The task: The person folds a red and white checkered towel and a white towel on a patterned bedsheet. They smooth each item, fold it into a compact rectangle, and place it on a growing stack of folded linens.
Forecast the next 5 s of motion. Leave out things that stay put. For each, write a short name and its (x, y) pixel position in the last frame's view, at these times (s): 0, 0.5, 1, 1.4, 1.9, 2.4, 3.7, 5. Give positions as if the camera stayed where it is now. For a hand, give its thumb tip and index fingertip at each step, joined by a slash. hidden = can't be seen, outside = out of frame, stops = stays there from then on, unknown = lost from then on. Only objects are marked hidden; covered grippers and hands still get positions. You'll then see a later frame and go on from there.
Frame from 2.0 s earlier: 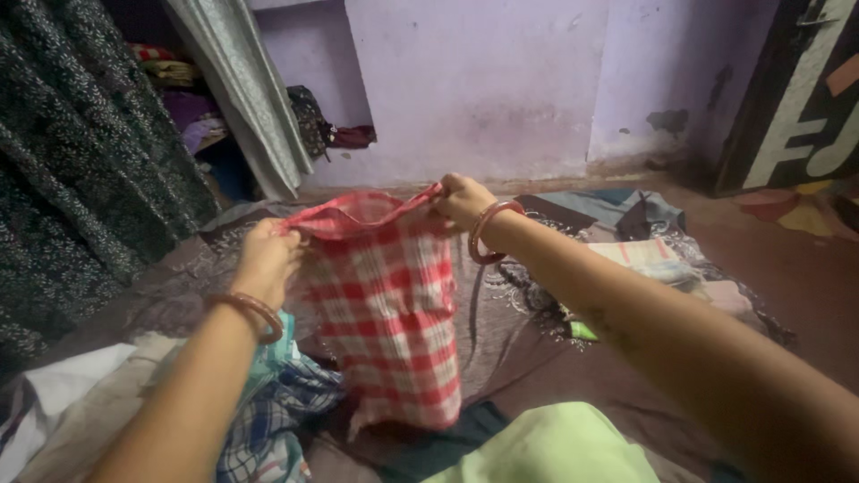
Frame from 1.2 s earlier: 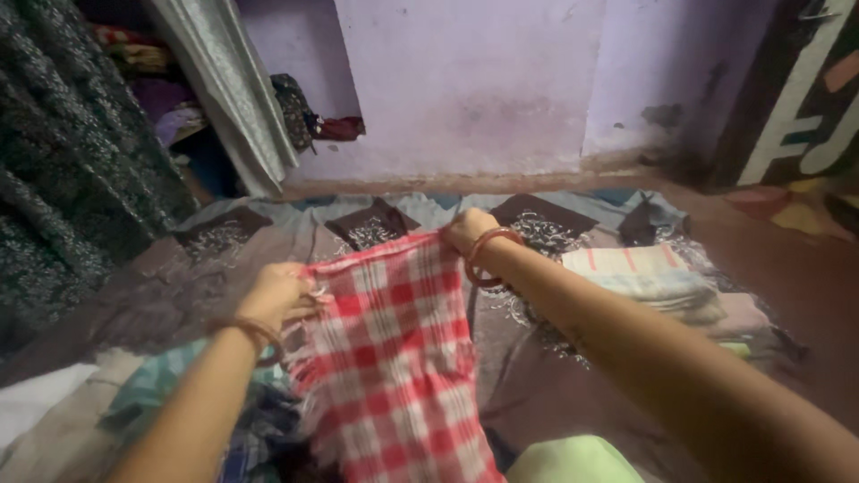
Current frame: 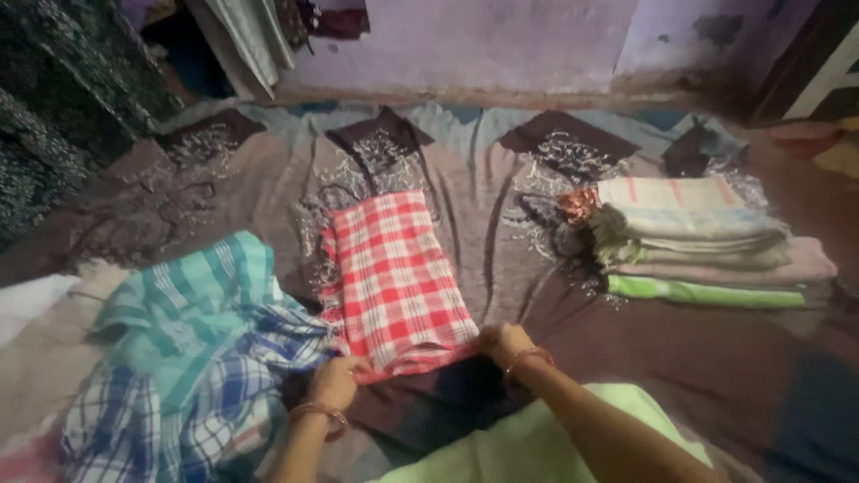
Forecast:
red and white checkered towel: (396, 284) (396, 266) (402, 270) (400, 263) (402, 259) (404, 277) (400, 279) (410, 320)
left hand: (357, 370)/(368, 364) (400, 315)/(404, 304) (422, 317)/(421, 287) (428, 292)/(419, 266) (420, 266)/(412, 244) (430, 312)/(417, 288) (401, 342)/(373, 322) (446, 413)/(436, 408)
right hand: (482, 341)/(478, 338) (445, 319)/(449, 290) (430, 318)/(436, 289) (430, 293)/(432, 266) (422, 271)/(424, 246) (431, 317)/(431, 291) (455, 326)/(466, 293) (469, 402)/(466, 388)

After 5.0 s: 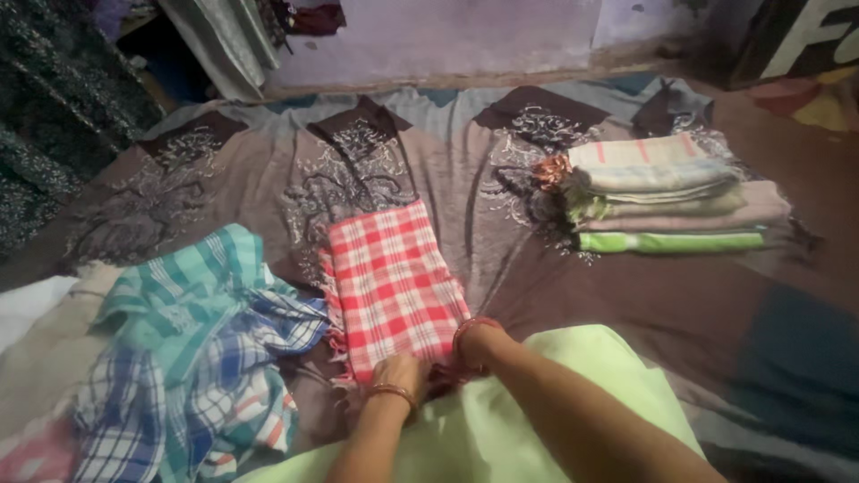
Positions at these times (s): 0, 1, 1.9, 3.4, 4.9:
red and white checkered towel: (393, 293) (399, 296) (400, 287) (393, 267) (402, 276)
left hand: (431, 375)/(423, 373) (409, 299)/(410, 271) (403, 258)/(393, 247) (363, 207)/(359, 205) (408, 280)/(376, 266)
right hand: (454, 364)/(452, 353) (419, 295)/(419, 269) (410, 269)/(407, 247) (399, 231)/(402, 210) (414, 283)/(417, 256)

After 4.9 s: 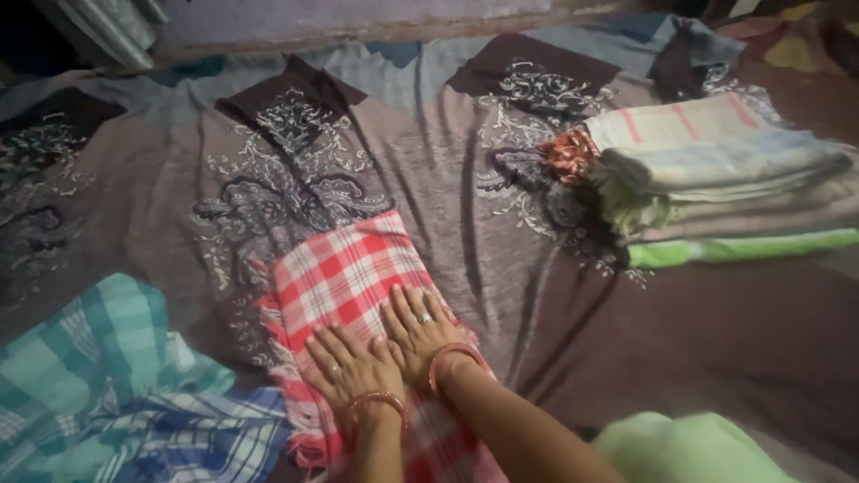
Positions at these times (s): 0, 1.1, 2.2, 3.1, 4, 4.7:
red and white checkered towel: (369, 335) (371, 389) (358, 360) (374, 365) (379, 369) (383, 349)
left hand: (377, 339)/(329, 325) outside/(363, 445) outside/(353, 460) (307, 446)/(286, 440) (394, 434)/(382, 392) (412, 396)/(388, 358)
right hand: (388, 346)/(387, 302) outside/(410, 439) (481, 428)/(458, 397) (457, 369)/(468, 342) (426, 426)/(413, 389) (417, 407)/(405, 364)

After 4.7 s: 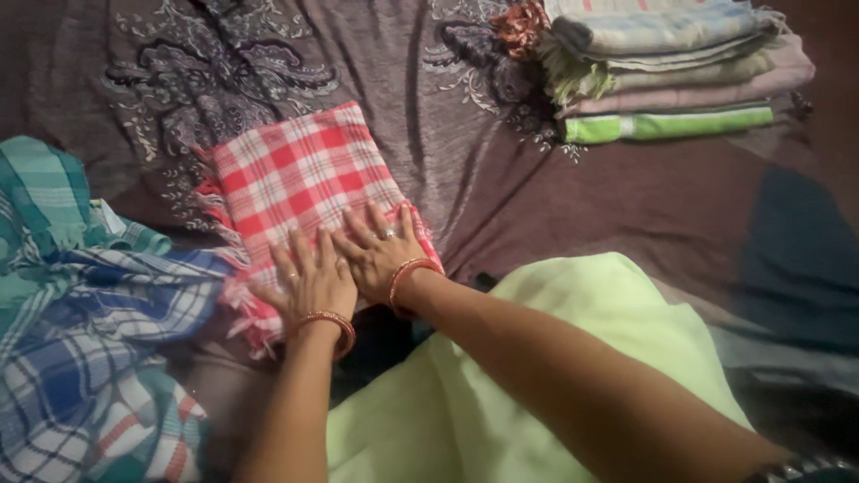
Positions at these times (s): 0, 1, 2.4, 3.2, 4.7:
red and white checkered towel: (311, 215) (295, 214) (330, 256) (332, 255) (326, 252)
left hand: (342, 258)/(318, 227) (305, 323)/(278, 281) (276, 331)/(277, 341) (278, 296)/(258, 305) (364, 285)/(350, 252)
right hand: (345, 265)/(334, 230) (393, 283)/(366, 244) (422, 215)/(419, 221) (413, 229)/(424, 223) (364, 268)/(358, 234)

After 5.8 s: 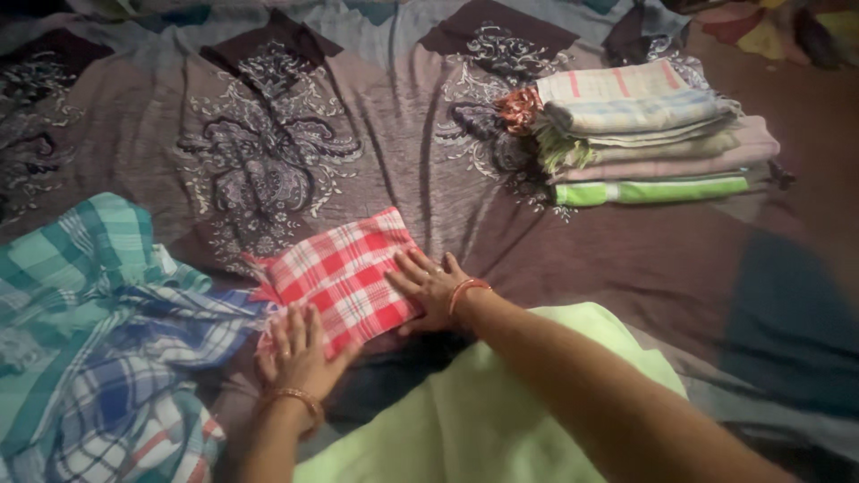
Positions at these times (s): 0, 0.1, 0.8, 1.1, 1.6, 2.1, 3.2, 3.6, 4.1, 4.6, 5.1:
red and white checkered towel: (342, 282) (341, 284) (346, 307) (354, 337) (354, 338) (338, 318) (343, 307) (342, 314) (363, 347) (468, 283) (690, 191)
left hand: (353, 342)/(310, 304) (354, 359)/(312, 310) (319, 382)/(318, 349) (326, 413)/(320, 389) (286, 361)/(284, 363) (258, 342)/(255, 340) (345, 354)/(320, 308) (318, 357)/(316, 328) (350, 384)/(346, 343) (438, 314)/(445, 274) (652, 227)/(671, 196)
right hand: (405, 331)/(390, 273) (412, 325)/(391, 272) (422, 324)/(426, 324) (451, 348)/(435, 336) (414, 289)/(420, 279) (407, 270)/(415, 271) (383, 325)/(370, 281) (394, 313)/(383, 291) (411, 331)/(396, 311) (548, 269)/(530, 239) (746, 208)/(749, 194)

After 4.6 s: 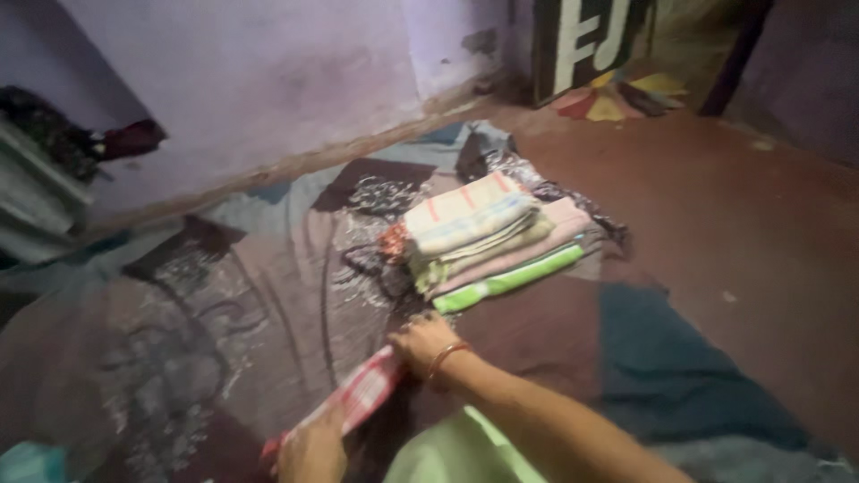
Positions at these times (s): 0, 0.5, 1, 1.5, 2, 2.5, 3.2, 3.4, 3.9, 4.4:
red and white checkered towel: (352, 400) (494, 277) (517, 290) (508, 301) stops
teal plaid towel: (30, 464) (30, 464) (30, 464) (30, 464) (30, 464) (30, 464) (30, 464) outside (84, 467) outside
left hand: (342, 432)/(343, 392) (480, 310)/(487, 283) (497, 330)/(503, 305) (474, 399)/(478, 339) (361, 439)/(361, 394) outside/(224, 466) outside outside outside outside
right hand: (420, 365)/(400, 343) (551, 273)/(549, 261) (562, 288)/(561, 280) (553, 329)/(552, 291) (416, 396)/(424, 360) outside/(274, 449) outside outside outside/(257, 482) outside/(247, 479)

